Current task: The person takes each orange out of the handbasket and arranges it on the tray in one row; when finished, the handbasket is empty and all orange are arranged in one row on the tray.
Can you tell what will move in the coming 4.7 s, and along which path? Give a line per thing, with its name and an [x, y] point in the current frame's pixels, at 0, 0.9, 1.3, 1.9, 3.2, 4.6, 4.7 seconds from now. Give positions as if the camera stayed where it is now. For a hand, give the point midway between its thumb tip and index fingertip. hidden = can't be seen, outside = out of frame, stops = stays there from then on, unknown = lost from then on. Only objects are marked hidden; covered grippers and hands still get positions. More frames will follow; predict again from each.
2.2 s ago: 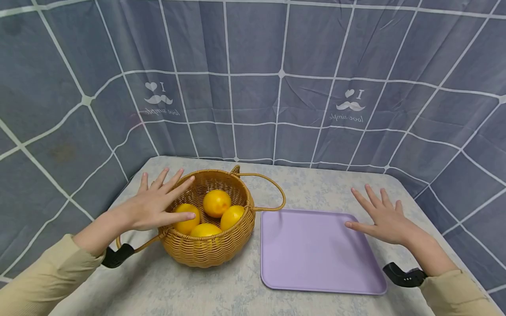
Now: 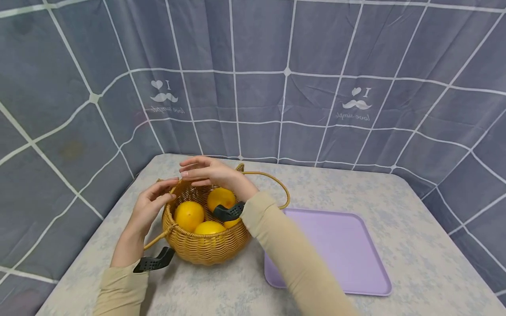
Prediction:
right hand: [180, 171] [180, 204] [180, 211] [188, 214] [189, 214] [189, 211] [189, 208]

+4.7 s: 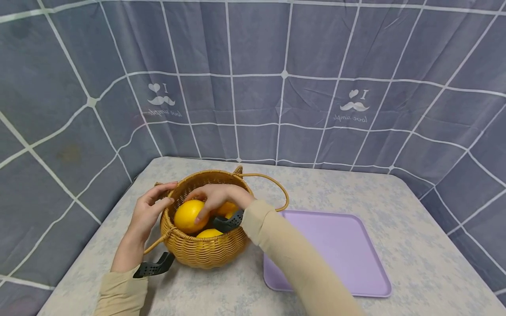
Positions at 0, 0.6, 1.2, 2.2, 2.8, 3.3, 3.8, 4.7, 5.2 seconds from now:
yellow-orange citrus fruit: [191, 216] [210, 186] [240, 181] [285, 200] [294, 217] [289, 228] [287, 230] [278, 234] [277, 234]
right hand: [187, 212] [211, 182] [243, 179] [287, 200] [294, 218] [286, 228] [283, 229] [275, 235] [275, 233]

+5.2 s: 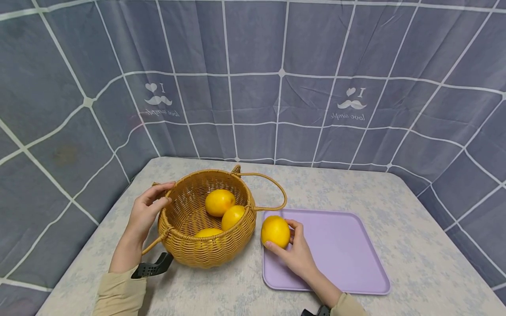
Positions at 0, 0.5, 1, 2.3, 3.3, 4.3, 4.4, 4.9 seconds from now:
right hand: [274, 232] [274, 230] [285, 218] [207, 141] [195, 189] [204, 205] stops

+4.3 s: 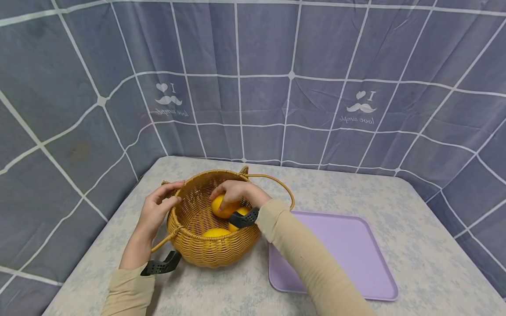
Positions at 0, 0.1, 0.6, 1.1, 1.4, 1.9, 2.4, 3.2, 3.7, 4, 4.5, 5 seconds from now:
yellow-orange citrus fruit: [225, 206] [224, 206] [220, 208] [218, 211] [218, 212] [216, 213] [212, 208] [240, 189] [279, 190] [297, 197] [315, 213] [315, 225]
right hand: [212, 205] [213, 206] [211, 207] [210, 210] [209, 211] [207, 209] [204, 203] [239, 184] [281, 189] [300, 196] [318, 213] [319, 224]

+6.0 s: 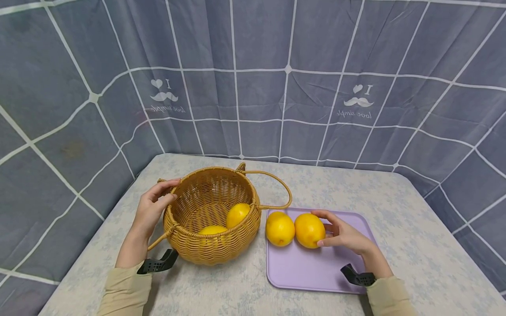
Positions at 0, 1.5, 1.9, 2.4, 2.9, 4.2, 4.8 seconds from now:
yellow-orange citrus fruit: [238, 215] [238, 215] [238, 215] [238, 215] [238, 215] [238, 215] [231, 223]
yellow-orange citrus fruit: [213, 231] [213, 231] [213, 231] [213, 231] [213, 231] [213, 231] [204, 225]
right hand: [312, 228] [303, 186] [273, 168] [231, 175] [207, 190] [207, 212] [209, 217]

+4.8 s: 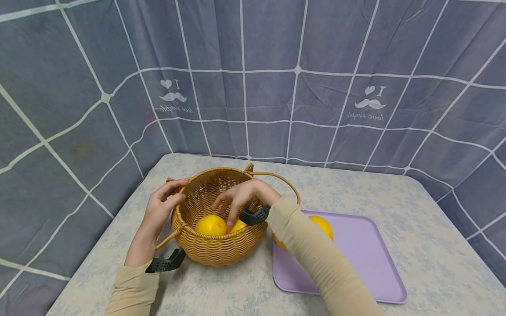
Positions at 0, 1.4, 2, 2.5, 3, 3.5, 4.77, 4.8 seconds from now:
yellow-orange citrus fruit: [239, 226] [229, 229] [230, 228] [227, 228] [223, 226] [213, 220] [246, 194] [248, 194]
yellow-orange citrus fruit: [211, 226] [200, 224] [200, 224] [200, 224] [196, 220] [207, 220] stops
right hand: [216, 219] [226, 230] [226, 230] [225, 229] [216, 227] [209, 212] [248, 187] [251, 187]

